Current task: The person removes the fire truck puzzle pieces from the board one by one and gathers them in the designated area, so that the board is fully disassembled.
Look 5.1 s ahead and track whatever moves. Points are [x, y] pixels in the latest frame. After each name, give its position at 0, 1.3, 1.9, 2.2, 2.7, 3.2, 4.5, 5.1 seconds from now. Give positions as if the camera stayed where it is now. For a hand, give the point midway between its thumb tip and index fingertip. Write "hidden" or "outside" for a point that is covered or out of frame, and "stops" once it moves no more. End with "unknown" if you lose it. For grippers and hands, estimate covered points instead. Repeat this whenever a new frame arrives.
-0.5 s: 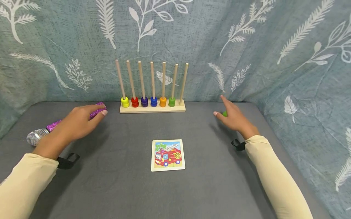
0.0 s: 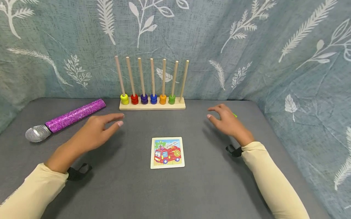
left hand: [119, 119] [152, 158] [154, 163] [154, 164] [155, 163] [157, 161] stops
right hand: [200, 113] [177, 131] [167, 136] [165, 136] [163, 136] [155, 137] stops

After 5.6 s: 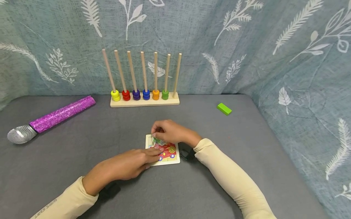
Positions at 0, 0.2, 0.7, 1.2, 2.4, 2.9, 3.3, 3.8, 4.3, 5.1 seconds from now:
puzzle piece with green tree: [156, 140] [156, 140] [155, 140] [156, 140] [168, 136] [178, 131] [184, 129] [189, 127] stops
right hand: [147, 135] [147, 135] [149, 135] [150, 134] [161, 133] [171, 127] [176, 125] [182, 123] stops

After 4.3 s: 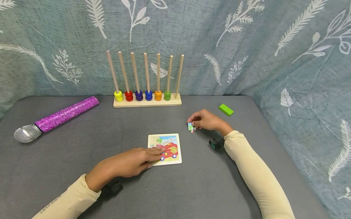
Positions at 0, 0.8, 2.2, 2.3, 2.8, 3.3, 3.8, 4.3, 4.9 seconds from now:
right hand: [183, 123] [184, 123] [164, 133] [162, 133] [156, 138] [155, 139] stops

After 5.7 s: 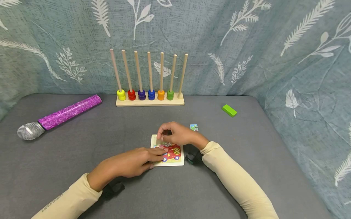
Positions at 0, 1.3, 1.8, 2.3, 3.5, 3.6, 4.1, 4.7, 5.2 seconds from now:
puzzle piece with sky and green tab: [165, 142] [168, 140] [169, 139] [178, 135] [198, 130] [200, 129] [204, 127] stops
right hand: [154, 138] [161, 137] [161, 135] [171, 131] [190, 126] [192, 126] [196, 124] stops

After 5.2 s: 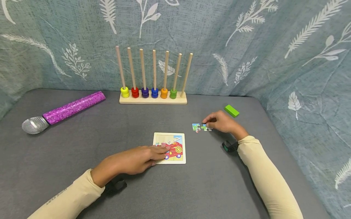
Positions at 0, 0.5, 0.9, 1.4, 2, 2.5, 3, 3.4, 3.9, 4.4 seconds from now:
right hand: [198, 123] [195, 122] [189, 123] [181, 127] [174, 134] [172, 138] [169, 137] [168, 138] [167, 138] [169, 133]

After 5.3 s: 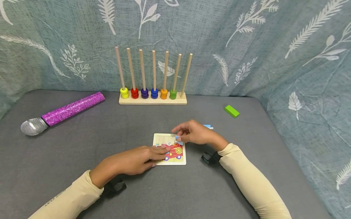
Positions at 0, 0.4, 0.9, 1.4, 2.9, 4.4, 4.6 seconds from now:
puzzle piece with ladder and red tab: [179, 139] [179, 139] [188, 134] [197, 133] [216, 127] stops
right hand: [168, 135] [171, 138] [179, 130] [189, 129] [207, 122] [210, 122] [210, 120]

